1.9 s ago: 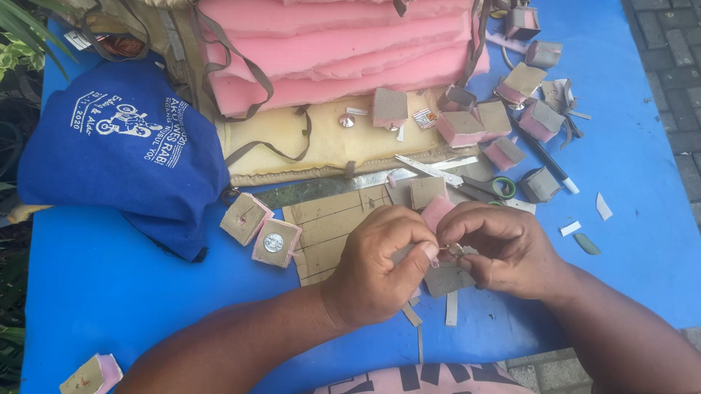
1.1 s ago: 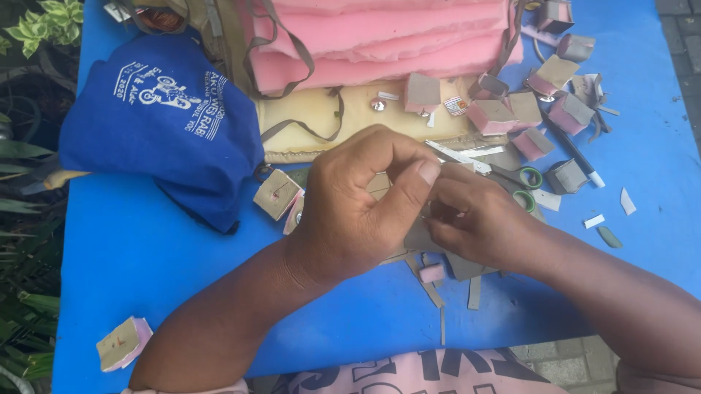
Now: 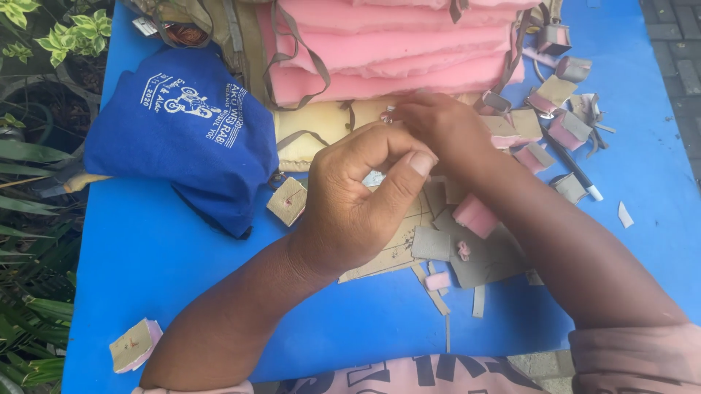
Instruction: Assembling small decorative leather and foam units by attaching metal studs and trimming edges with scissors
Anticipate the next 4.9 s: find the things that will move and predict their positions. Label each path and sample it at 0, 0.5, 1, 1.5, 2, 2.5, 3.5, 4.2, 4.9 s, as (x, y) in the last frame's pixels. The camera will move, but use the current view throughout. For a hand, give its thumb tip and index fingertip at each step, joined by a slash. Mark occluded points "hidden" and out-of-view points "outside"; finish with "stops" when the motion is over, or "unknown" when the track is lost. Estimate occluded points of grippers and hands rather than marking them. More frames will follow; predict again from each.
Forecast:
tan-faced pink foam block: (463, 183) (463, 183) (463, 183) (463, 183) (470, 181) (471, 214) (478, 184) (481, 220) (451, 198)
pink foam block: (475, 214) (475, 214) (472, 219) (498, 240) (524, 260) stops
shiny metal stud: (388, 116) (432, 173) (432, 173) (432, 173) hidden hidden hidden hidden hidden
left hand: (417, 157)/(424, 166) (417, 154)/(417, 166) (444, 186)/(443, 194) (445, 222)/(453, 201) (438, 202)/(443, 162) (463, 231)/(458, 200) (468, 216)/(457, 192) (483, 248)/(490, 184) (448, 206)/(467, 197)
right hand: (406, 137)/(392, 117) (392, 222)/(401, 230) (466, 257)/(457, 204) (481, 228)/(469, 208) (475, 192)/(468, 170) (466, 224)/(455, 211) (481, 216)/(491, 188) (476, 235)/(480, 219) (513, 220)/(502, 211)

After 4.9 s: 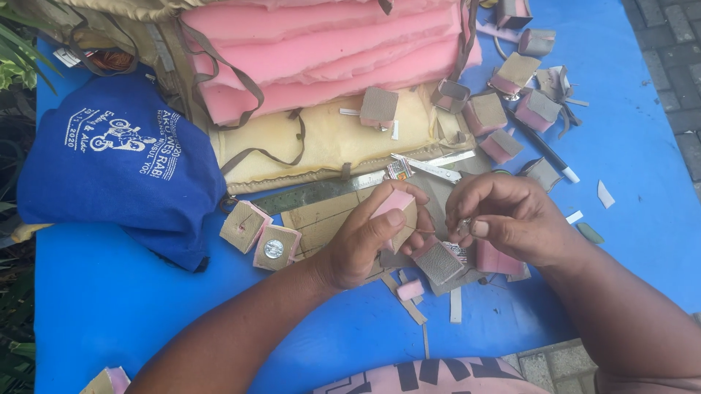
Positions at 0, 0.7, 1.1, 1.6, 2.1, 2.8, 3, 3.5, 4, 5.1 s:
tan-faced pink foam block: (395, 217) (328, 174) (362, 194) (384, 199) (426, 223) (423, 196) (419, 194) (428, 230) (426, 216) hidden
tan-topped foam block: (485, 113) (485, 113) (485, 113) (485, 113) (485, 113) (460, 175) (448, 176) (459, 167) hidden hidden
leather and pink foam unit: (537, 111) (537, 111) (537, 111) (537, 111) (537, 111) (537, 111) (537, 111) (541, 108) (463, 182) (418, 209)
left hand: (400, 220)/(425, 204) (330, 166)/(357, 144) (369, 182)/(396, 165) (388, 208)/(403, 181) (447, 273)/(430, 188) (418, 213)/(419, 180) (413, 209)/(417, 184) (416, 237)/(423, 208) (411, 221)/(417, 185) (433, 232)/(434, 180)
right hand: (472, 227)/(460, 219) (350, 230)/(352, 232) (396, 210)/(398, 186) (464, 204)/(467, 194) (477, 238)/(459, 191) (469, 179)/(458, 171) (447, 188)/(453, 177) (534, 115)/(529, 90) (477, 172)/(455, 151) (431, 191)/(412, 182)

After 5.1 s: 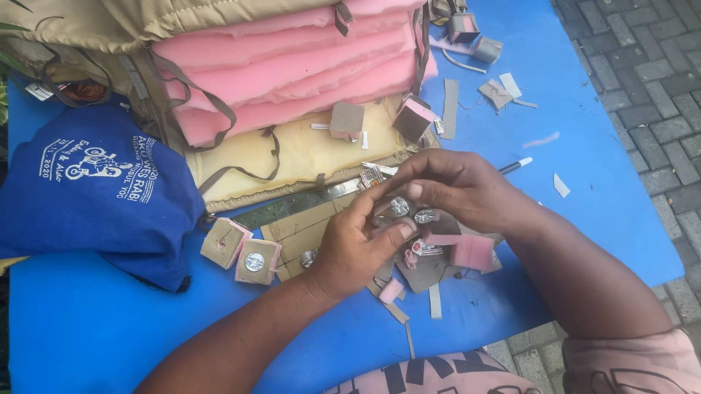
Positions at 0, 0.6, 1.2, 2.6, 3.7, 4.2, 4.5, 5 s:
green-handled scissors: (441, 188) (441, 188) hidden (441, 182) (440, 231) (404, 227) (397, 230) (395, 235)
tan-faced pink foam block: hidden (407, 239) (392, 246) (386, 222) stops
leather and pink foam unit: (392, 210) (370, 215) hidden (343, 199) (323, 192) (341, 217) (347, 219) (354, 221)
left hand: (408, 230)/(405, 182) (396, 223)/(381, 193) (365, 225)/(389, 200) (344, 213)/(350, 183) (326, 208)/(320, 179) (348, 236)/(343, 197) (346, 226)/(352, 200) (351, 228)/(363, 205)
right hand: (401, 191)/(383, 185) (470, 143)/(465, 136) (438, 190)/(428, 176) (467, 204)/(482, 182) (443, 286)/(454, 263) (421, 293)/(447, 262) (403, 282)/(425, 262) (396, 293)/(396, 284)

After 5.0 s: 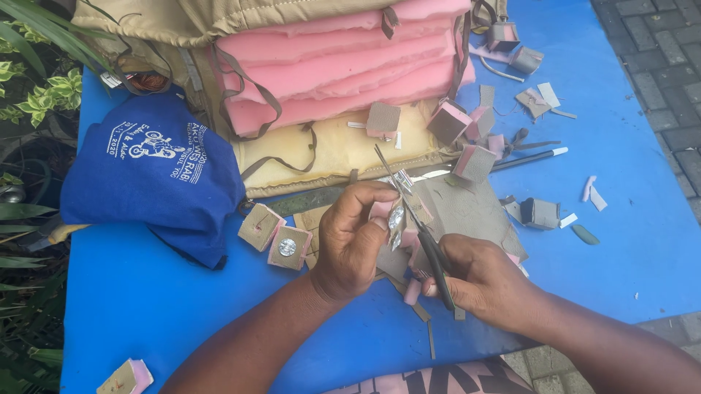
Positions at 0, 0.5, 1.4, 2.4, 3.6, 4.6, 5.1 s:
green-handled scissors: (421, 230) (419, 222) (418, 219) (410, 220) (403, 234) (414, 232) (409, 232)
leather and pink foam unit: (383, 211) (379, 208) (392, 191) (382, 200) (356, 177) (365, 194) (360, 194)
left hand: (379, 218)/(393, 197) (372, 214)/(391, 198) (401, 208)/(385, 181) (379, 195)/(381, 199) (362, 187)/(342, 174) (373, 204)/(358, 197) (368, 212)/(341, 149)
right hand: (418, 285)/(418, 278) (426, 275)/(420, 279) (423, 280)/(409, 259) (416, 267)/(423, 280) (404, 291)/(434, 269) (439, 284)/(428, 286) (405, 286)/(432, 262)

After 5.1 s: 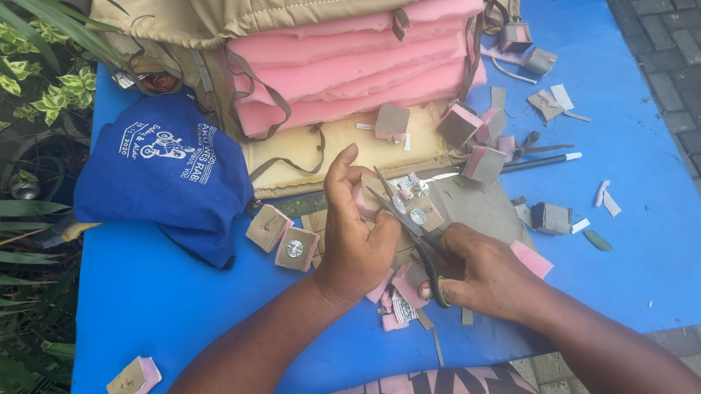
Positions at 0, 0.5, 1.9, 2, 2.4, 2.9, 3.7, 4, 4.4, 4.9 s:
green-handled scissors: (418, 235) (409, 234) hidden hidden hidden (457, 181) stops
tan-faced pink foam block: (422, 214) (422, 214) (422, 214) (422, 214) (422, 214) hidden hidden (409, 227) (455, 213) (451, 213)
leather and pink foam unit: (370, 197) (368, 196) (480, 375) (480, 374) (481, 372) (480, 368) (480, 371) (479, 367) (415, 237) (406, 220)
left hand: (378, 214)/(352, 151) (376, 222)/(349, 151) outside/(506, 385) (484, 393)/(504, 383) (491, 392)/(507, 377) (488, 388)/(504, 370) (484, 391)/(505, 372) (483, 386)/(502, 367) (417, 245)/(428, 218) (417, 235)/(406, 181)
right hand: (414, 290)/(441, 265) (410, 277)/(442, 274) (444, 193)/(428, 194) (435, 182)/(431, 189) (407, 190)/(395, 181) (372, 246)/(340, 249) (373, 209)/(386, 222) (414, 237)/(404, 228) (465, 228)/(442, 203) (429, 253)/(425, 225)

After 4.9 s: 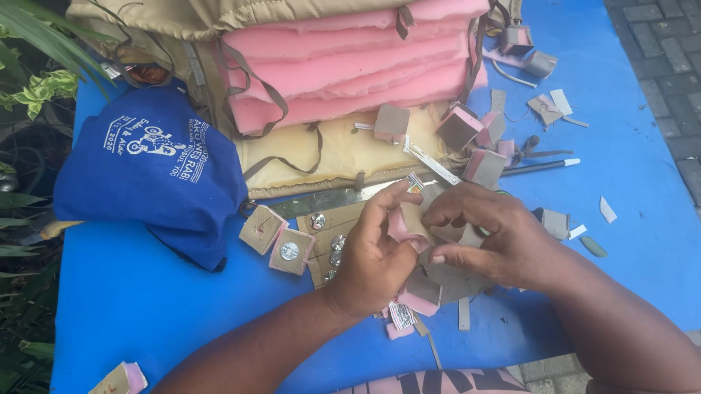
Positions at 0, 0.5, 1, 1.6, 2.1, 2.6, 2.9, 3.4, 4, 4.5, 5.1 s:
leather and pink foam unit: (407, 225) (383, 225) (405, 231) (411, 235) (427, 222) (395, 199) (422, 216) (426, 214) (427, 214) (472, 156) hidden
square leather piece: (447, 233) (493, 154) (448, 282) (448, 282) (448, 282) (433, 271) (468, 242) (432, 222) (431, 224) hidden hidden
left hand: (417, 241)/(408, 185) (378, 237)/(383, 187) (396, 247)/(410, 200) (406, 245)/(415, 188) (384, 201)/(424, 207) (380, 199)/(390, 177) (403, 222)/(407, 179) (407, 223)/(412, 197) (415, 227)/(415, 196) (451, 278)/(464, 252) (466, 313)/(480, 311)
right hand: (432, 261)/(427, 231) (470, 187)/(504, 193) (425, 238)/(419, 232) (435, 277)/(421, 228) (444, 237)/(447, 223) (455, 285)/(453, 278) (480, 232)/(467, 231) (443, 212)/(438, 208) (432, 236)/(427, 191) (467, 162)/(482, 157) (399, 133)/(402, 109)

